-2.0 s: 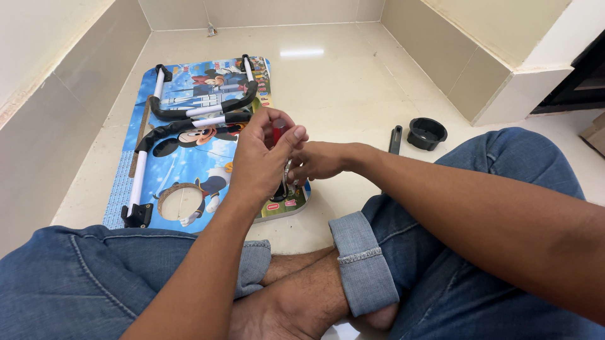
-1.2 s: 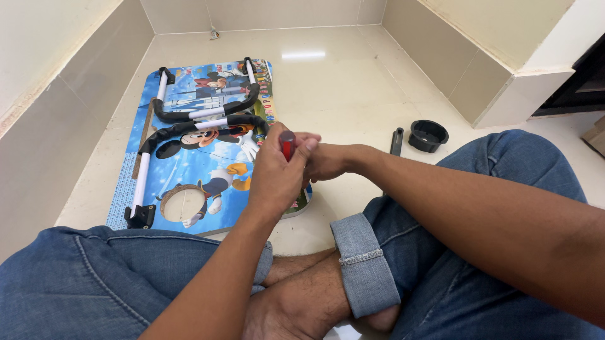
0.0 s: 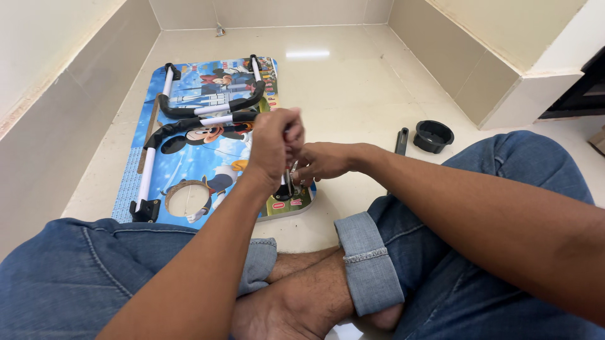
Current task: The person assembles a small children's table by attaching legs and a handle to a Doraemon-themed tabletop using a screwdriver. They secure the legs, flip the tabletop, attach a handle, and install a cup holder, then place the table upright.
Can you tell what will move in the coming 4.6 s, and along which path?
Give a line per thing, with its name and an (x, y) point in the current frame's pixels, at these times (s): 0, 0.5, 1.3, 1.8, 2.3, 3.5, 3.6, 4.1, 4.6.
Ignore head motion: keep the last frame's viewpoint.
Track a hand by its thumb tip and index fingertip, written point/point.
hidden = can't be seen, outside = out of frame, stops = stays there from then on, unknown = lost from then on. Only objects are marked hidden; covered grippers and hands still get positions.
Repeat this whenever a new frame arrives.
blue cartoon folding table: (210, 135) (210, 135) (217, 134) (219, 136) (235, 129) (240, 127) (240, 126) (237, 124) (237, 119)
red-handled screwdriver: (287, 161) (255, 150) (333, 141) (349, 154) hidden (345, 128) stops
left hand: (291, 110)/(283, 140) (219, 101)/(230, 120) (144, 159)/(123, 172) (159, 169)/(141, 171) (205, 160)/(183, 164) (178, 113)/(196, 140) (177, 107)/(201, 134) (135, 74)/(175, 86) (166, 62)/(190, 74)
right hand: (296, 180)/(294, 180) (272, 154)/(262, 156) (334, 148)/(344, 137) (344, 143)/(352, 125) (335, 145)/(331, 142) (325, 158)/(335, 142) (324, 155)/(336, 139) (311, 185)/(328, 173) (297, 177)/(317, 144)

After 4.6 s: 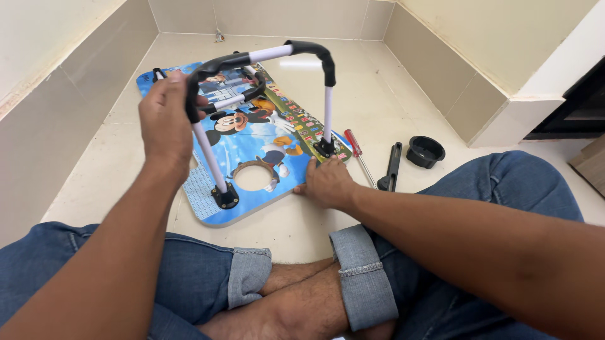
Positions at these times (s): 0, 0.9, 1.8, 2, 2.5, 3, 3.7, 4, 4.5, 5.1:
blue cartoon folding table: (241, 130) (245, 122) (264, 98) (271, 95) (279, 95) (278, 90) (275, 124) (278, 127) (270, 127) (280, 128)
left hand: (175, 72)/(197, 85) (180, 127)/(195, 132) (222, 153)/(218, 155) (224, 160)/(219, 160) (223, 168)/(219, 167) (226, 163)/(225, 163) (238, 159)/(230, 130) (246, 163)/(237, 147) (241, 143)/(226, 135) (128, 98)/(136, 115)
right hand: (296, 189)/(316, 157) (239, 164)/(250, 170) (346, 99)/(344, 110) (358, 102)/(359, 127) (294, 156)/(293, 140) (293, 141)/(288, 134) (307, 176)/(303, 164) (312, 190)/(306, 171) (318, 185)/(318, 166) (333, 184)/(332, 166)

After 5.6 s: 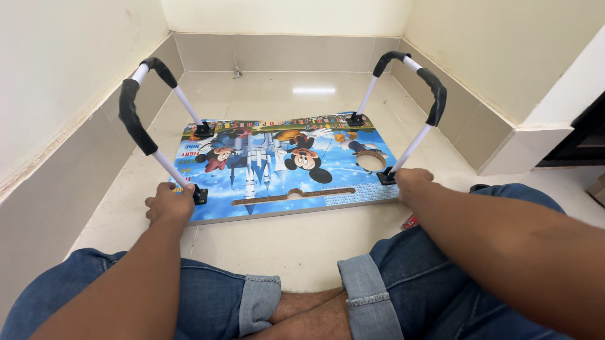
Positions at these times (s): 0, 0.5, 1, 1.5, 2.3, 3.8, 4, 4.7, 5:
blue cartoon folding table: (282, 162) (286, 161) (282, 143) (266, 129) (267, 108) stops
left hand: (193, 189)/(170, 190) (189, 178)/(177, 183) (121, 162)/(108, 154) (40, 130)/(14, 127) (114, 88)/(138, 106) (171, 164)/(140, 172) (172, 166)/(141, 174) stops
right hand: (392, 172)/(405, 178) (399, 157)/(404, 163) (426, 108)/(413, 120) (530, 46)/(462, 51) (421, 98)/(407, 100) (383, 155)/(389, 159) (385, 161)/(392, 160) (424, 186)/(443, 182) (413, 176)/(422, 176)

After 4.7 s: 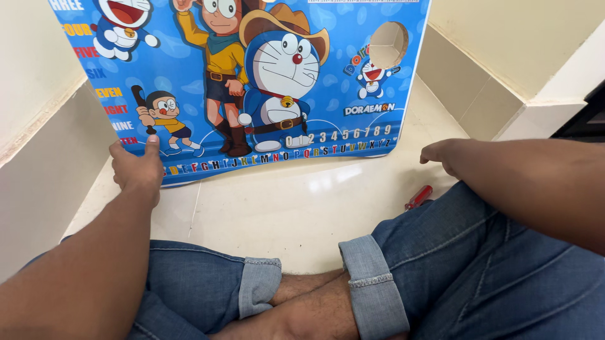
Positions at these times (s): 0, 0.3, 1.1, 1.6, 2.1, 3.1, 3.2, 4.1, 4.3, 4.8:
long black plastic handle insert: hidden (408, 184) (407, 154) (317, 128) (302, 146) (251, 136) (256, 131) (285, 117) (282, 115) outside
left hand: (155, 141)/(122, 144) (155, 142)/(121, 146) (141, 133)/(121, 126) (264, 141)/(270, 152) (301, 185)/(299, 182) (255, 140)/(262, 149) (237, 131)/(245, 141) (212, 131)/(207, 131) (207, 126)/(202, 128) (167, 3)/(159, 4)
right hand: (421, 158)/(441, 155) (411, 148)/(419, 148) (412, 123)/(427, 107) (344, 109)/(340, 96) (308, 161)/(300, 153) (306, 155)/(305, 155) (315, 138)/(316, 140) (343, 110)/(357, 101) (354, 104)/(353, 96) outside

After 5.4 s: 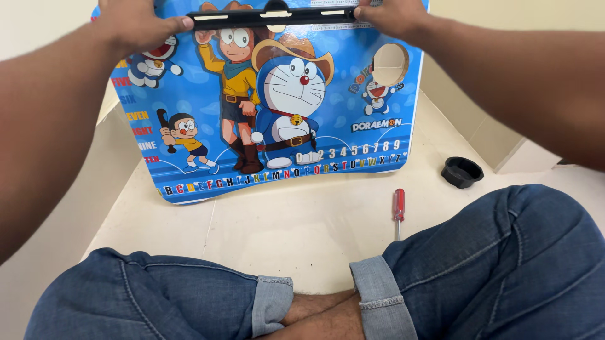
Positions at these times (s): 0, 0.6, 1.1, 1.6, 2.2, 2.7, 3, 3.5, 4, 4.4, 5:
long black plastic handle insert: (274, 17) (281, 21) (280, 23) (280, 24) (280, 24) stops
left hand: (188, 27)/(164, 5) (198, 17)/outside (199, 18)/(183, 9) (201, 25)/(179, 7) (203, 25)/(183, 8) (203, 31)/(177, 1) (202, 29)/(168, 0) (204, 26)/(175, 4) (209, 31)/(179, 10) (208, 32)/(181, 10) (206, 29)/outside
right hand: (359, 14)/(365, 12) (364, 14)/(371, 16) (362, 19)/(373, 19) (363, 20)/(366, 2) (362, 21)/(365, 7) (358, 21)/outside (357, 17)/outside (356, 22)/(370, 1) (356, 25)/(371, 7) (357, 26)/(367, 8) (357, 22)/outside

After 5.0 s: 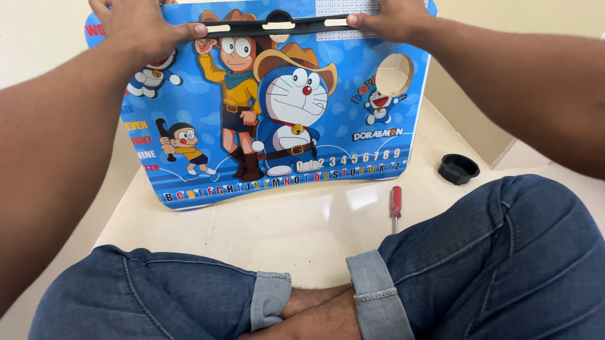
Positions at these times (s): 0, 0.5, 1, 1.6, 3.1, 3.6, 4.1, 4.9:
long black plastic handle insert: (278, 25) (277, 25) (274, 24) (266, 24) (339, 30) (290, 14) (282, 18) (275, 29)
left hand: (200, 34)/(170, 3) (205, 38)/(173, 1) (205, 41)/outside (204, 47)/(169, 1) unknown
right hand: (350, 24)/(364, 1) (354, 17)/(359, 14) (336, 27)/(338, 17) (288, 24)/(295, 8) (345, 28)/(336, 36) (289, 15)/(284, 20) (341, 17)/(335, 32) (355, 16)/(355, 26)

